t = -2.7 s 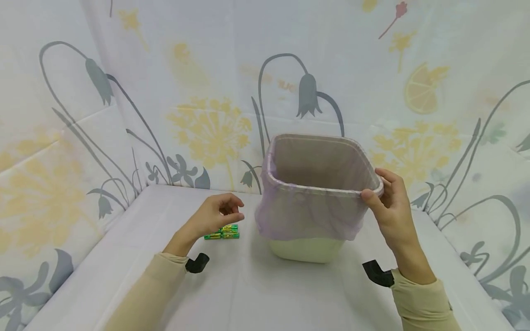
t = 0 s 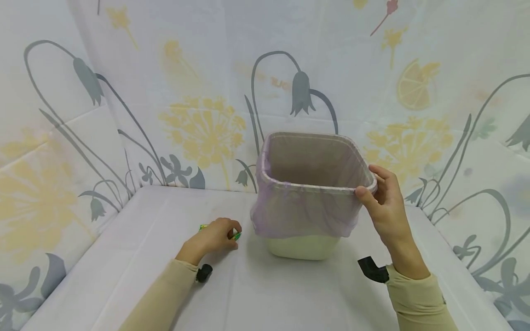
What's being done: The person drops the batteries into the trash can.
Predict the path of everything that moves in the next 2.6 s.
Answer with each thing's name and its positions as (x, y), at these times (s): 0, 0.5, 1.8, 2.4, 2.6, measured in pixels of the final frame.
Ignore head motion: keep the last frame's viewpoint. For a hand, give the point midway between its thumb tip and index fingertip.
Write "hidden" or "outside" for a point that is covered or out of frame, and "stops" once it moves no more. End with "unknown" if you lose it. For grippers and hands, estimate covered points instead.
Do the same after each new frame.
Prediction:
green and yellow battery: (236, 236) (235, 238) (230, 196) (274, 133) (293, 136)
left hand: (242, 239) (240, 241) (236, 198) (279, 140) (297, 141)

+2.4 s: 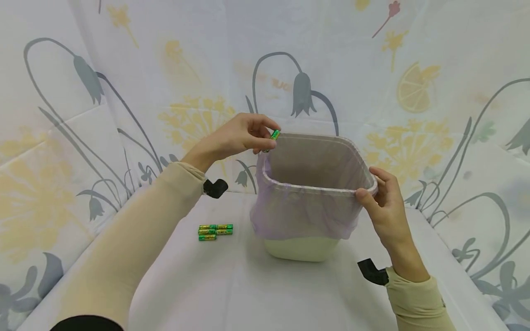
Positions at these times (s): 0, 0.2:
green and yellow battery: (275, 134) (294, 137)
left hand: (280, 141) (298, 142)

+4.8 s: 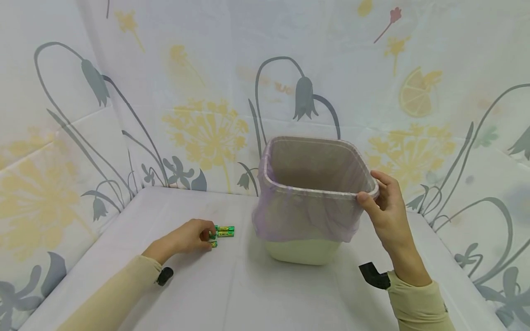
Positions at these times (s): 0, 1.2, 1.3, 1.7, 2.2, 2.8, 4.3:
green and yellow battery: (212, 244) (213, 247) (213, 247) (214, 246) (223, 232) (236, 183) (324, 161)
left hand: (216, 241) (217, 250) (217, 250) (218, 249) (226, 235) (240, 186) (325, 166)

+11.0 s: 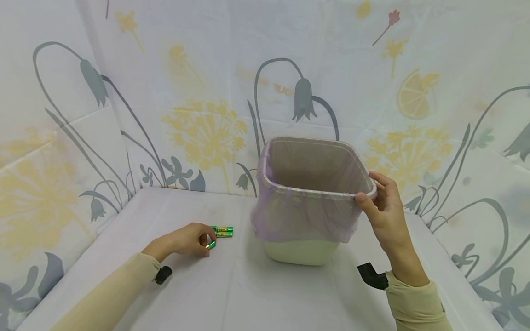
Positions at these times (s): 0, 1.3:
green and yellow battery: (210, 246) (233, 176)
left hand: (215, 247) (237, 181)

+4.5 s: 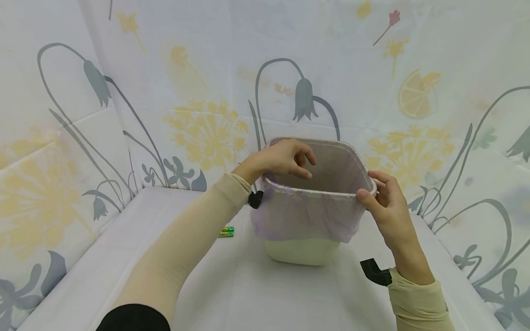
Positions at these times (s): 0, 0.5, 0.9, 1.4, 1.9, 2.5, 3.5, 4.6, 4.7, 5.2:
left hand: (314, 172) (304, 155) (263, 159) (245, 202) (235, 228) (232, 234) (233, 239) (233, 240) (232, 240) (235, 233)

